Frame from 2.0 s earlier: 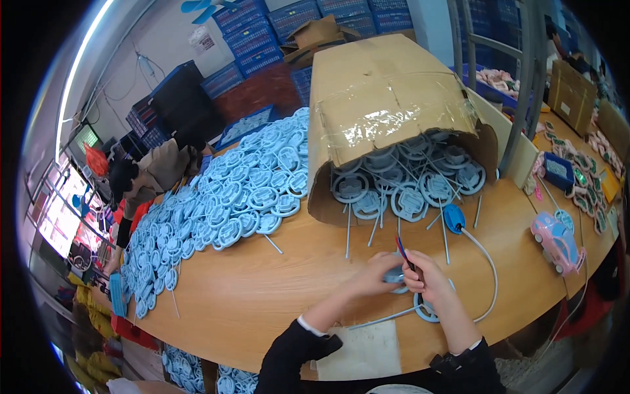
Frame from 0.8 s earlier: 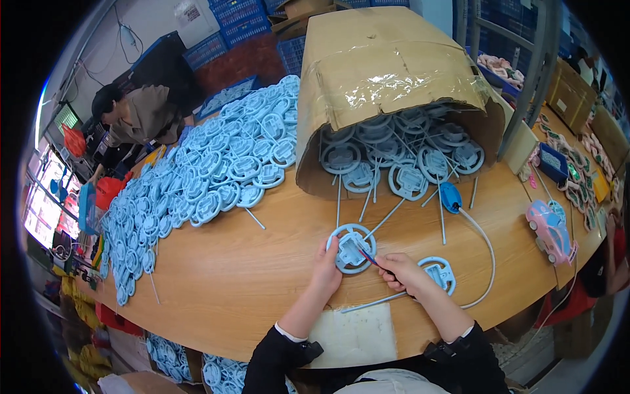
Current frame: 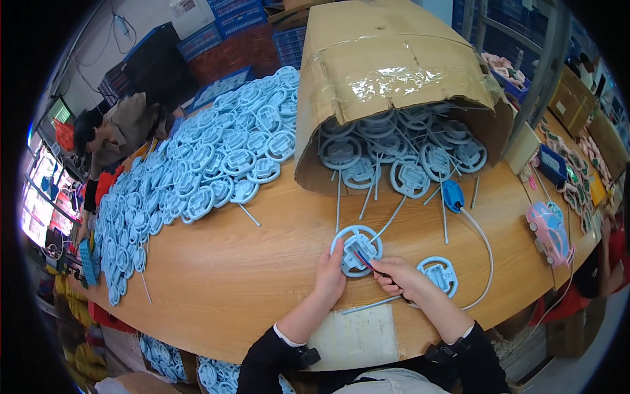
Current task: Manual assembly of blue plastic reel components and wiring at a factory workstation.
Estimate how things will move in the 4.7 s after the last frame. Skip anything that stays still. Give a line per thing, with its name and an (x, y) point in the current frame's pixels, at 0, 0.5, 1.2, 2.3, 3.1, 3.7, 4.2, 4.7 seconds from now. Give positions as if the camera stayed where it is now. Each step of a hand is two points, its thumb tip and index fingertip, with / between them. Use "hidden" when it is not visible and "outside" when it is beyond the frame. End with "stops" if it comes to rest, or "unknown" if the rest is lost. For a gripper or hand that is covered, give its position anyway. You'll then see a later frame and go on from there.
left hand: (339, 241)/(348, 240) (326, 241)/(339, 238) (328, 238)/(341, 234) (334, 230)/(347, 234) (332, 236)/(344, 233) (331, 237)/(347, 234) stops

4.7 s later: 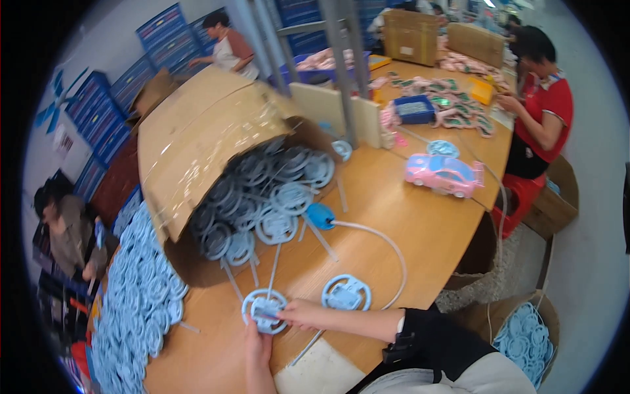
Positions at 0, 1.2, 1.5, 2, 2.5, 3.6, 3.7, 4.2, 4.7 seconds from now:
light blue toy steering wheel with antenna: (266, 311) (280, 304) (271, 309) (271, 308) (277, 305) (273, 306) (269, 305) (265, 333) (205, 386)
test probe with red and blue wires: (279, 317) (292, 310) (283, 314) (284, 313) (289, 310) (286, 310) (282, 311) (289, 320) (292, 311)
left hand: (248, 314)/(259, 305) (259, 311)/(271, 306) (252, 314)/(261, 306) (252, 312)/(262, 305) (260, 311)/(269, 305) (254, 310)/(263, 303) (250, 311)/(259, 303) (242, 330)/(250, 324) (191, 392)/(194, 382)
right hand: (276, 311)/(289, 321) (288, 309)/(301, 313) (282, 311)/(294, 313) (283, 311)/(294, 313) (288, 309)/(300, 311) (284, 309)/(296, 314) (280, 311)/(292, 314) (290, 319)/(302, 324) (293, 308)/(303, 314)

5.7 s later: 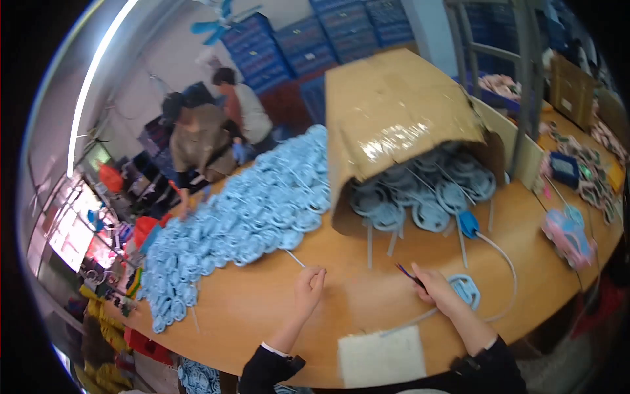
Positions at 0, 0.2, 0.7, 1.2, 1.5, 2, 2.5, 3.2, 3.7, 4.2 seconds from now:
light blue toy steering wheel with antenna: (368, 200) (368, 200) (376, 225) (377, 327) (380, 325) (387, 325) (348, 303) (389, 275) (392, 276) (395, 277)
test probe with red and blue wires: (412, 278) (439, 264) (441, 261) (433, 273) (431, 270) (431, 273) (431, 273) (404, 291) stops
left hand: (323, 273)/(323, 272) (379, 275)/(376, 270) (376, 273)/(373, 281) (340, 300)/(337, 294) (382, 325)/(365, 308) (397, 339)/(386, 304) (334, 301)/(350, 283) (372, 278)/(384, 266) (377, 281)/(382, 267) (378, 281)/(384, 267)
right hand: (417, 268)/(418, 286) (445, 256)/(440, 267) (447, 252)/(444, 267) (436, 264)/(439, 275) (434, 262)/(437, 273) (434, 263)/(439, 275) (433, 265)/(438, 277) (409, 289)/(413, 300) stops

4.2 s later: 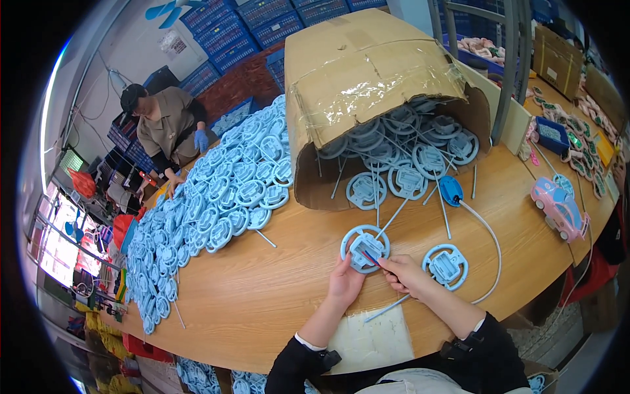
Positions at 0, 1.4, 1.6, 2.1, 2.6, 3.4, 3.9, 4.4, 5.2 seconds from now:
test probe with red and blue wires: (377, 263) (368, 264) (368, 265) (369, 265) (372, 263) (373, 263) (366, 261) stops
left hand: (347, 254)/(353, 238) (337, 252)/(347, 243) (338, 252)/(346, 243) (340, 253)/(346, 244) (341, 251)/(349, 242) (358, 261)/(358, 247) (353, 263)/(354, 250) stops
right hand: (382, 260)/(388, 272) (369, 261)/(374, 273) (368, 262)/(373, 273) (370, 261)/(373, 272) (374, 260)/(374, 270) (377, 258)/(382, 272) (368, 258)/(372, 272) (365, 256)/(368, 270) (392, 234)/(391, 246)

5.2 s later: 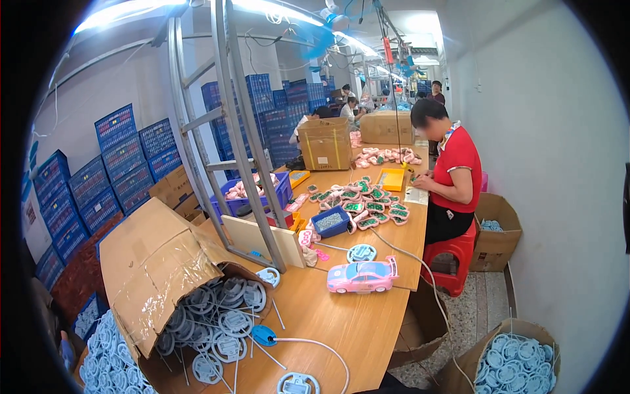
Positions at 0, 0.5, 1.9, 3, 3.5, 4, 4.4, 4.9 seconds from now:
right hand: (249, 389)/outside outside outside outside stops

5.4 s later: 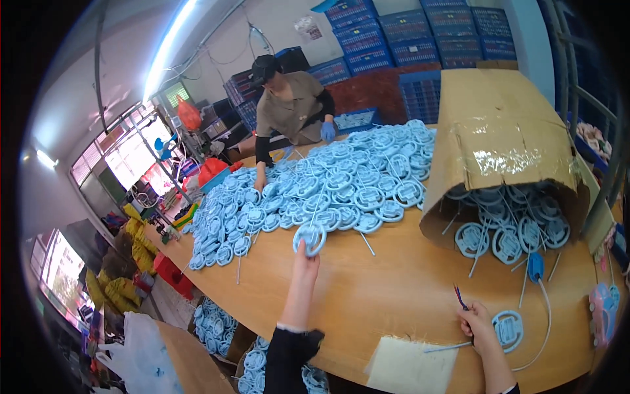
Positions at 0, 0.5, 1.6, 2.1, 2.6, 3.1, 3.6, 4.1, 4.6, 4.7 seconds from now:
light blue toy steering wheel with antenna: (506, 331) (506, 331) (442, 312) (428, 321) (425, 291) (427, 287) (430, 295) (439, 294) stops
test probe with red and blue wires: (462, 302) (465, 303) (479, 287) (448, 306) (441, 307) (440, 308) (438, 310) (441, 309) stops
left hand: (301, 240)/(304, 238) (357, 229)/(358, 228) (436, 295)/(444, 287) (429, 321)/(424, 307) (412, 282)/(415, 276) (418, 280)/(420, 274) (419, 277)/(421, 276) (427, 283)/(435, 281) (422, 278)/(431, 277) (423, 279)/(431, 278)
right hand: (461, 312)/(465, 311) (465, 307)/(461, 307) (481, 296)/(481, 296) (449, 314)/(450, 315) (445, 315)/(444, 317) (444, 318)/(444, 319) (444, 320)/(444, 320) (447, 318)/(445, 321) (449, 314)/(445, 320) (451, 313)/(446, 319)

